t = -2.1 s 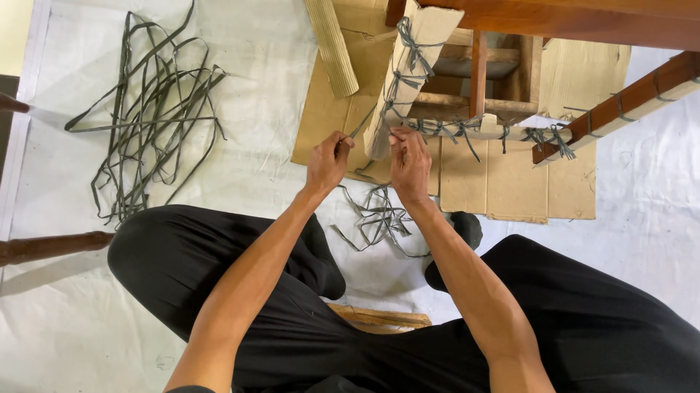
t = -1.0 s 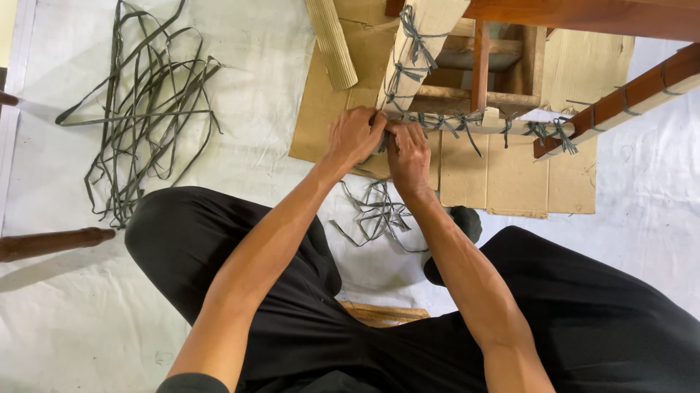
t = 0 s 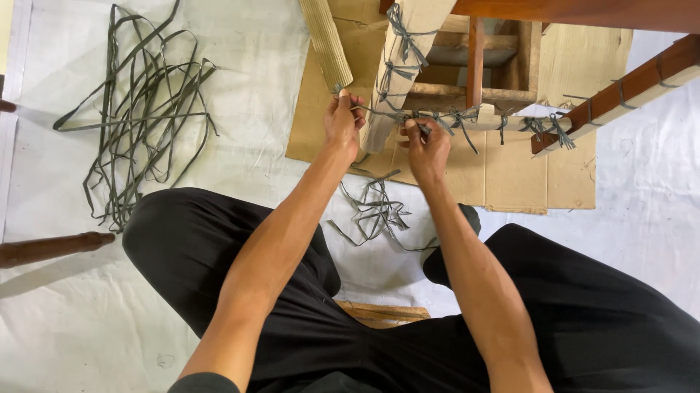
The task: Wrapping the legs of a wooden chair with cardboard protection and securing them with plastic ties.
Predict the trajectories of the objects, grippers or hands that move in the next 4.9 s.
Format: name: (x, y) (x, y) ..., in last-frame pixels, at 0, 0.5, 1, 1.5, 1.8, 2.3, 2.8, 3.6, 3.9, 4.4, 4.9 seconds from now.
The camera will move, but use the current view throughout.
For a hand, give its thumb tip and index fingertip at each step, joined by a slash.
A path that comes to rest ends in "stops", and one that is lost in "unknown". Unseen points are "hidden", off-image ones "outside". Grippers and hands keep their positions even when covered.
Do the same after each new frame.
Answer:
left hand: (345, 92)/(352, 102) (346, 91)/(354, 101) (365, 92)/(363, 98) (375, 113)/(372, 116) (376, 111)/(378, 119) (374, 117)/(377, 120) (374, 119)/(368, 115) (372, 111)/(368, 108) (357, 114)/(354, 106) (356, 152)/(353, 149) (356, 153)/(356, 152)
right hand: (412, 122)/(410, 126) (392, 118)/(397, 121) (394, 117)/(394, 124) (393, 121)/(390, 125) (375, 130)/(372, 138) (384, 126)/(379, 128) (387, 120)/(383, 130) (403, 125)/(396, 131) (416, 168)/(415, 175) (381, 206)/(385, 197) (397, 159)/(396, 167)

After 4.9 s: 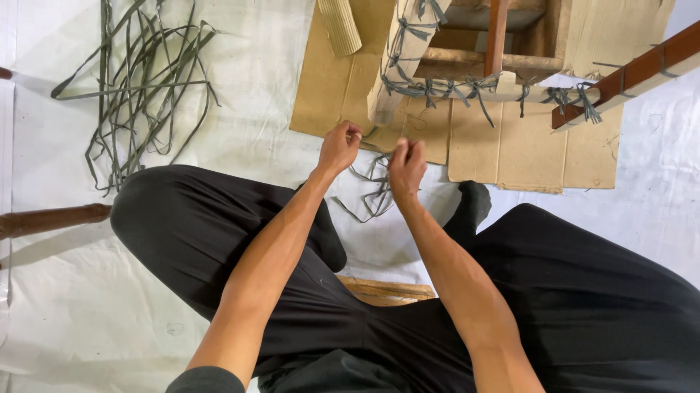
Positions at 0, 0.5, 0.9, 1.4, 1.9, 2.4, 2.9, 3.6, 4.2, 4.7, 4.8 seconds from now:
grey plastic tie: (392, 166) (459, 114) (408, 144) (402, 145) (380, 110) (390, 108) (382, 107) (381, 110) (386, 117) (389, 111) (389, 111)
left hand: (359, 133)/(359, 132) (363, 90)/(364, 85) (365, 102)/(378, 98) (381, 92)/(395, 98) (344, 81)/(351, 89) (373, 96)/(370, 95) (364, 97)/(363, 101) (372, 121)/(371, 122) (385, 116)/(384, 117) (381, 109)/(380, 106) (385, 111)/(381, 107)
right hand: (401, 139)/(401, 148) (480, 95)/(470, 99) (417, 138)/(413, 140) (397, 117)/(396, 109) (407, 121)/(401, 127) (408, 121)/(399, 125) (399, 128)/(400, 128) (392, 115)/(393, 108) (390, 123)/(383, 112) (393, 120)/(391, 114) (394, 121)/(393, 114)

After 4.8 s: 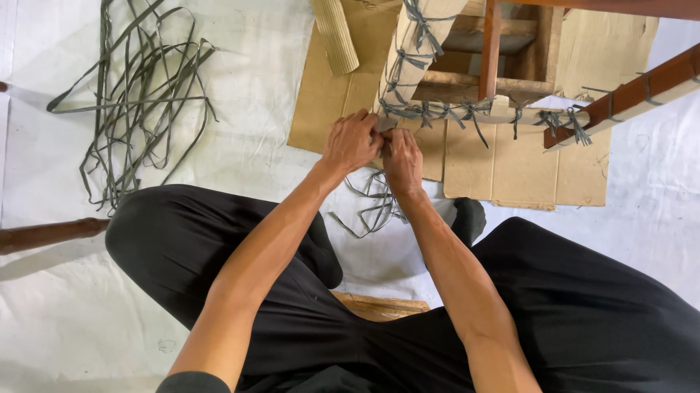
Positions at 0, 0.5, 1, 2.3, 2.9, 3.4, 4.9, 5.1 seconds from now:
left hand: (377, 134)/(373, 129) (383, 131)/(378, 137) (376, 126)/(377, 127) (360, 112)/(356, 114) (375, 123)/(372, 118) (373, 125)/(370, 124) stops
right hand: (385, 143)/(385, 136) (387, 136)/(391, 136) (381, 140)/(382, 131) (401, 137)/(396, 136) (378, 141)/(377, 139) (378, 142)/(377, 143) (390, 135)/(392, 134) (391, 135)/(393, 134)

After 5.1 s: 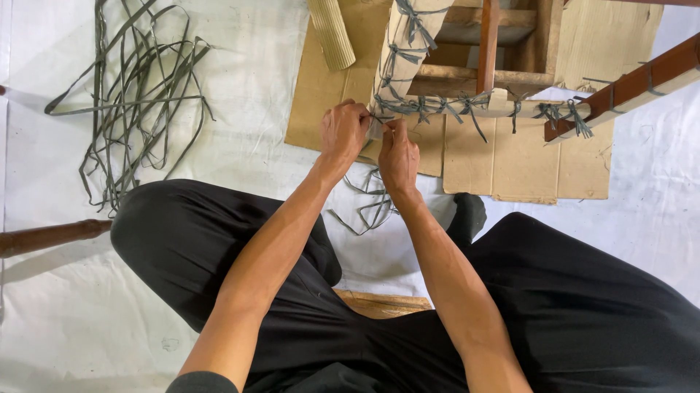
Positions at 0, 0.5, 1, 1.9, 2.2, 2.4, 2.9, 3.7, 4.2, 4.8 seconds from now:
grey plastic tie: hidden hidden hidden hidden hidden hidden hidden (360, 192) (380, 188) (382, 175)
left hand: (369, 117)/(366, 118) (370, 116)/(367, 117) (373, 121)/(368, 121) (373, 124)/(373, 127) (373, 122)/(372, 124) (373, 123)/(370, 124) (372, 128)/(372, 124) (356, 118)/(353, 114) (364, 204)/(366, 195) (356, 187)/(356, 185)
right hand: (387, 127)/(390, 127) (387, 126)/(390, 130) (387, 125)/(388, 130) (375, 134)/(373, 132) (379, 134)/(375, 128) (380, 130)/(374, 129) (382, 128)/(376, 127) (409, 150)/(406, 150) (404, 181)/(404, 182) (408, 190)/(413, 179)

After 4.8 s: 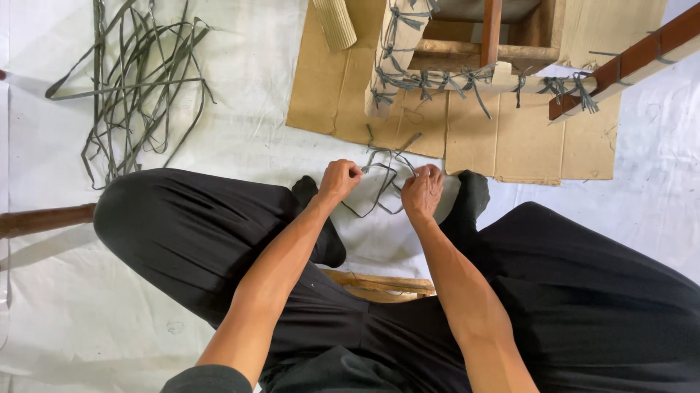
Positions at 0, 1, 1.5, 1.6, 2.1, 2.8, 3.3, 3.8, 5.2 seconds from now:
grey plastic tie: (385, 164) (416, 132) (374, 106) (373, 103) (366, 114) (367, 123) (373, 135) (370, 128) (380, 132)
left hand: (359, 176)/(359, 174) (347, 125)/(350, 113) (367, 104)/(373, 100) (365, 104)/(366, 103) (351, 128)/(353, 129) (353, 141)/(354, 143) (358, 148)/(362, 146) (374, 144)/(371, 144) (379, 130)/(371, 146)
right hand: (411, 179)/(416, 168) (421, 131)/(413, 127) (402, 120)/(401, 120) (407, 119)/(406, 122) (399, 147)/(390, 136) (391, 138)/(388, 133) (380, 138)/(383, 134) (377, 140)/(374, 128) (383, 140)/(385, 138)

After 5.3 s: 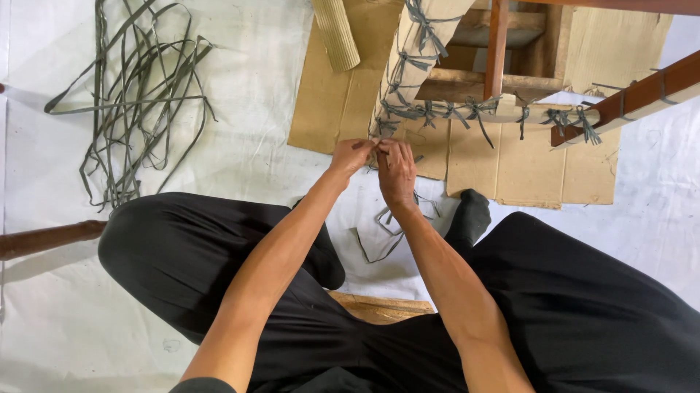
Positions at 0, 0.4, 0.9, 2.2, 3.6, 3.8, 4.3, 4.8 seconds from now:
left hand: (376, 140)/(373, 152) (356, 128)/(354, 133) (353, 119)/(351, 123) (367, 130)/(364, 131) (370, 138)/(369, 139) (368, 138)/(366, 138) (371, 141)/(371, 137) (366, 134)/(364, 134)
right hand: (381, 150)/(382, 149) (390, 146)/(391, 153) (400, 149)/(400, 149) (385, 139)/(385, 140) (379, 141)/(373, 142) (382, 136)/(375, 143) (383, 136)/(376, 142) (388, 139)/(380, 145)

